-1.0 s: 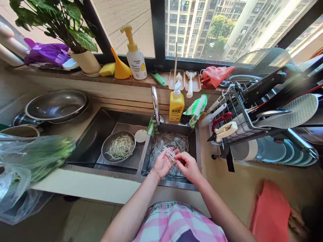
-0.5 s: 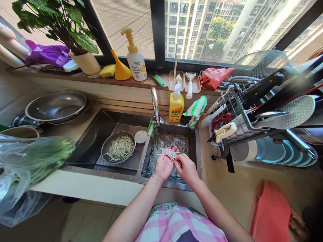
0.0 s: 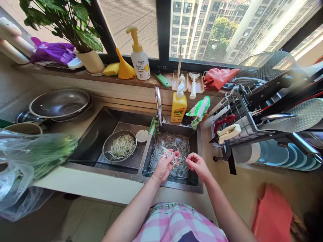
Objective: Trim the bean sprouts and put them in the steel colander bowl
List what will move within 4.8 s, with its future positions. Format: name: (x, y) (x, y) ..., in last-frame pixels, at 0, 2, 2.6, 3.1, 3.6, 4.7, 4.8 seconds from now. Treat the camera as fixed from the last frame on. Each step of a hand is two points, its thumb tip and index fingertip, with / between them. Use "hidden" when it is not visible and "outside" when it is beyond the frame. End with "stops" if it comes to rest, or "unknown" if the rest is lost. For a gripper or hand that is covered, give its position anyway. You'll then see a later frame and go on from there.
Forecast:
left hand: (173, 155)/(172, 151) (151, 183)/(155, 181) (159, 173)/(162, 171) (158, 172)/(161, 171) (168, 167)/(167, 163) (169, 153)/(171, 152) (168, 151)/(169, 151)
right hand: (185, 160)/(187, 161) (164, 142)/(165, 140) (172, 152)/(173, 153) (172, 153)/(172, 153) unknown

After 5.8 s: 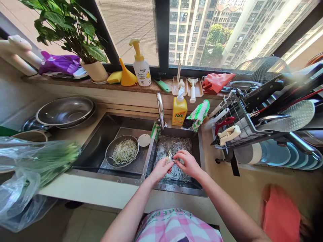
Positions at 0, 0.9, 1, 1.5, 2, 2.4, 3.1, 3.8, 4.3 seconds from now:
left hand: (175, 162)/(172, 164) (176, 163)/(174, 166) (176, 163)/(174, 167) (176, 165)/(178, 165) (176, 167)/(179, 168) (166, 157)/(176, 161) (172, 158)/(175, 161) (175, 164)/(175, 161) (171, 161)/(173, 159)

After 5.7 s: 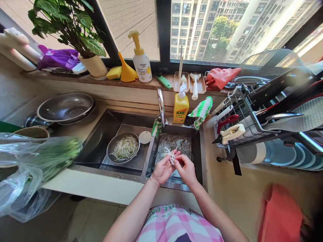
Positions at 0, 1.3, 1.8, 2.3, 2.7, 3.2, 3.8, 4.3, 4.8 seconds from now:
bunch of bean sprouts: (171, 157) (171, 157) (169, 155) (171, 154) (171, 155) (174, 171) (169, 166) (165, 162) (167, 159)
left hand: (170, 156)/(175, 151) (174, 157)/(174, 155) (174, 155)/(174, 155) (175, 162)/(174, 159) (176, 162)/(174, 160) (175, 174)/(177, 174) (169, 162)/(171, 163) (162, 158)/(163, 161) (165, 153)/(167, 153)
right hand: (176, 161)/(175, 161) (176, 160)/(176, 162) (182, 159)/(182, 160) (175, 161)/(173, 161) (178, 160)/(177, 163) (178, 156)/(175, 157) (181, 154)/(180, 155) (176, 160)/(173, 158) (174, 162)/(172, 161)

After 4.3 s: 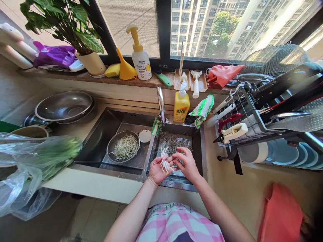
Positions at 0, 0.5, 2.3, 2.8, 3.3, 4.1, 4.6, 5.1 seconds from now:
bunch of bean sprouts: (165, 162) (167, 159) (119, 145) hidden hidden hidden hidden hidden
bunch of bean sprouts: hidden hidden hidden hidden hidden (171, 157) (167, 154) (165, 152)
left hand: (163, 158)/(164, 161) (165, 153)/(167, 153) (124, 144)/(120, 142) (139, 168)/(141, 162) (153, 175)/(157, 170) (175, 160)/(177, 163) (166, 147)/(169, 147) (161, 143)/(163, 143)
right hand: (176, 159)/(174, 157) (175, 162)/(173, 161) (182, 159)/(181, 160) (162, 153)/(168, 151) (169, 152)/(170, 154) (172, 162)/(170, 164) (171, 168)/(172, 161) (175, 169)/(176, 168)

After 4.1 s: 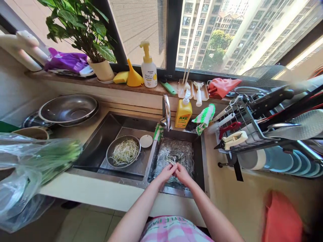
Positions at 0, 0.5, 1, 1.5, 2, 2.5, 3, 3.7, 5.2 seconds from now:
bunch of bean sprouts: (173, 163) (170, 159) (168, 157) (172, 157) (173, 159) (174, 159) (175, 161) (176, 166) (174, 163)
left hand: (177, 165)/(179, 168) (169, 152)/(172, 152) (165, 148)/(167, 148) (172, 154)/(176, 153) (173, 153)/(177, 155) (176, 156)/(178, 156) (174, 154)/(176, 156) (181, 163)/(181, 169) (178, 170)/(181, 155)
right hand: (173, 168)/(172, 170) (174, 173)/(175, 167) (179, 174)/(180, 173) (178, 162)/(177, 162) (180, 162)/(178, 163) (181, 161)/(179, 163) (183, 164)/(182, 166) (186, 153)/(180, 151) (177, 161)/(177, 162)

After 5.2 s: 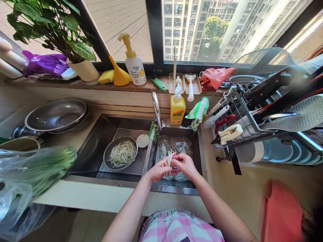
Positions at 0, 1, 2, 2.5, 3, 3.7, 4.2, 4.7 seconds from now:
bunch of bean sprouts: (169, 163) (167, 166) (164, 161) (164, 160) (161, 158) (166, 159) (165, 159) (168, 161)
left hand: (173, 170)/(176, 154) (167, 165)/(175, 151) (168, 157)/(168, 153) (169, 156)/(169, 153) (161, 151)/(163, 151) (169, 153)/(170, 153) (165, 152)/(167, 152) (167, 154)/(169, 154)
right hand: (172, 160)/(173, 161) (182, 154)/(182, 155) (173, 166)/(174, 169) (174, 166)/(175, 168) (182, 164)/(182, 162) (174, 163)/(173, 164) (174, 168)/(172, 166) (175, 161)/(176, 164)

